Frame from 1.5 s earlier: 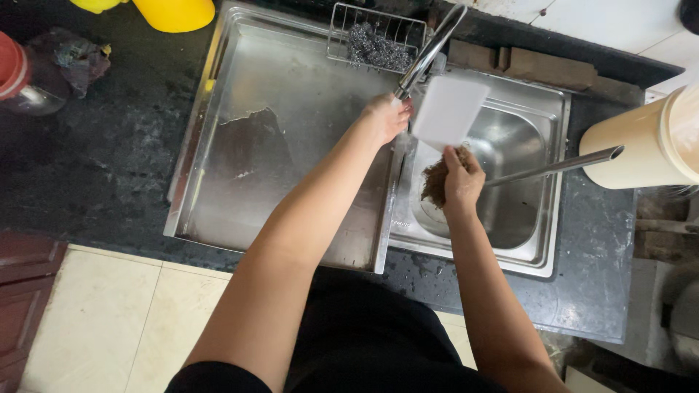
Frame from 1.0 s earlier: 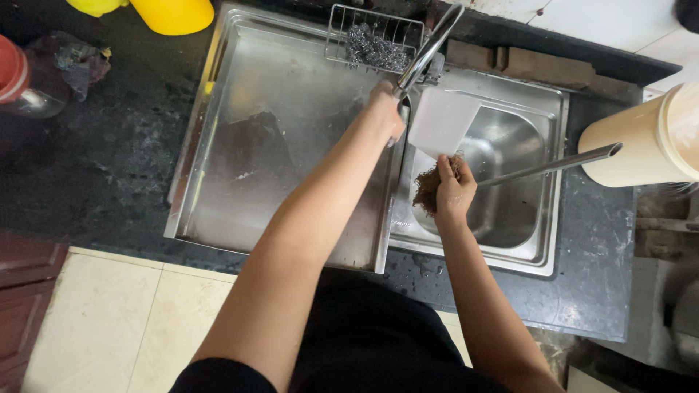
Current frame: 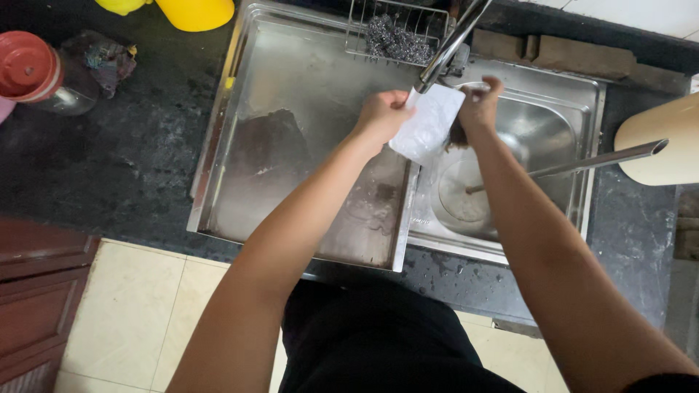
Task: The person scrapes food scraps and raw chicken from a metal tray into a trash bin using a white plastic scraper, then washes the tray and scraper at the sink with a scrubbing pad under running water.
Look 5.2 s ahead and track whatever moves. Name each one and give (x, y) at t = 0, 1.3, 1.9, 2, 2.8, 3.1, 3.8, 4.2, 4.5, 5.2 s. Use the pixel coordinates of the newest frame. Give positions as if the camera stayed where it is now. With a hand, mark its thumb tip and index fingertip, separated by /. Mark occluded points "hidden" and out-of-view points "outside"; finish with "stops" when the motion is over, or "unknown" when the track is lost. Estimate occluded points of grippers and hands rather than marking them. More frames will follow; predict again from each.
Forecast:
white plastic scraper: (427, 123) (231, 199) (112, 286) (101, 305) outside outside outside outside outside outside
brown scrubbing pad: (460, 129) (410, 171) (316, 234) (293, 260) stops
left hand: (415, 111)/(415, 102) (232, 188)/(225, 175) (159, 236)/(153, 222) (154, 243)/(148, 227) outside outside outside outside outside (203, 355)/(198, 338)
right hand: (466, 88)/(485, 78) (440, 135)/(427, 132) (314, 200)/(321, 193) (314, 199)/(315, 194) (264, 294)/(262, 282) (185, 372)/(183, 363) outside outside outside (264, 362)/(266, 350)

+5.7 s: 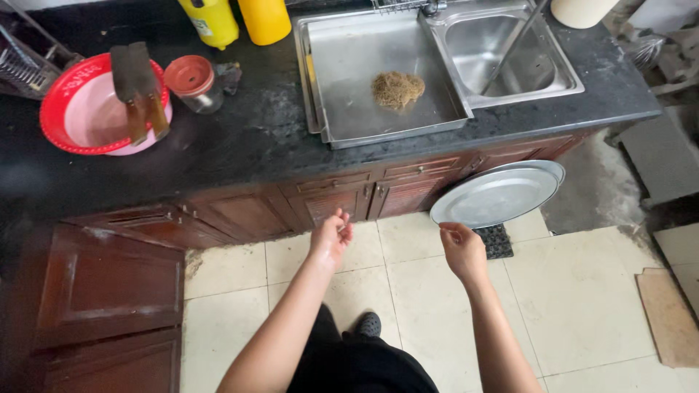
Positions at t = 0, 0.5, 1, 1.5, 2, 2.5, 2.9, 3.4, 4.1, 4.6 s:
brown scrubbing pad: (396, 91) (396, 91) (396, 91) (376, 116) (340, 81) (327, 121) (357, 98) (342, 141) (389, 160) (342, 137)
left hand: (343, 223)/(342, 211) (299, 143)/(294, 138) (306, 140)/(299, 138) (324, 154)/(323, 151) (327, 160)/(329, 155) (326, 162)/(327, 157) (328, 164)/(328, 156) (332, 164)/(332, 154) (330, 151)/(329, 146) (331, 136)/(328, 145)
right hand: (443, 230)/(443, 225) (429, 190)/(433, 182) (398, 149)/(401, 150) (393, 131)/(395, 121) (349, 93)/(353, 87) (337, 139)/(347, 134) (359, 110)/(367, 94) (345, 187)/(340, 169) (403, 208)/(400, 209) (340, 181)/(338, 167)

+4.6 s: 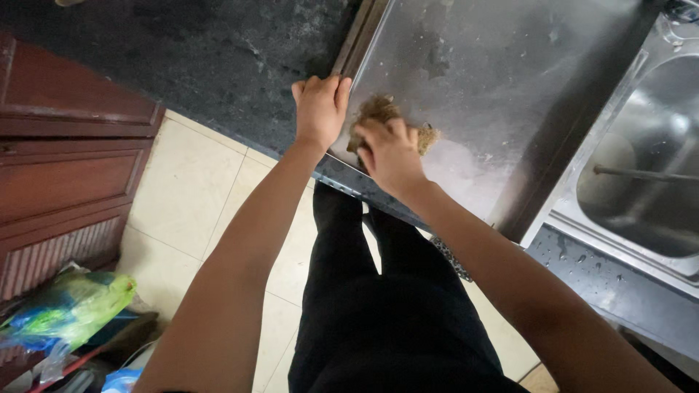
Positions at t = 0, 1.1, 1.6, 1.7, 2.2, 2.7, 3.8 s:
brown scrubbing pad: (386, 128) (492, 162) (416, 115) (410, 118) (428, 19) (471, 43) outside
left hand: (347, 82)/(341, 92) (347, 84)/(341, 92) (336, 82)/(332, 93) (336, 81)/(331, 93) (352, 84)/(337, 76) (351, 75)/(339, 65) (350, 70)/(337, 61)
right hand: (361, 153)/(358, 132) (516, 210)/(475, 214) (412, 146)/(412, 123) (405, 147)/(400, 118) (401, 35)/(402, 9) (444, 63)/(451, 40) outside

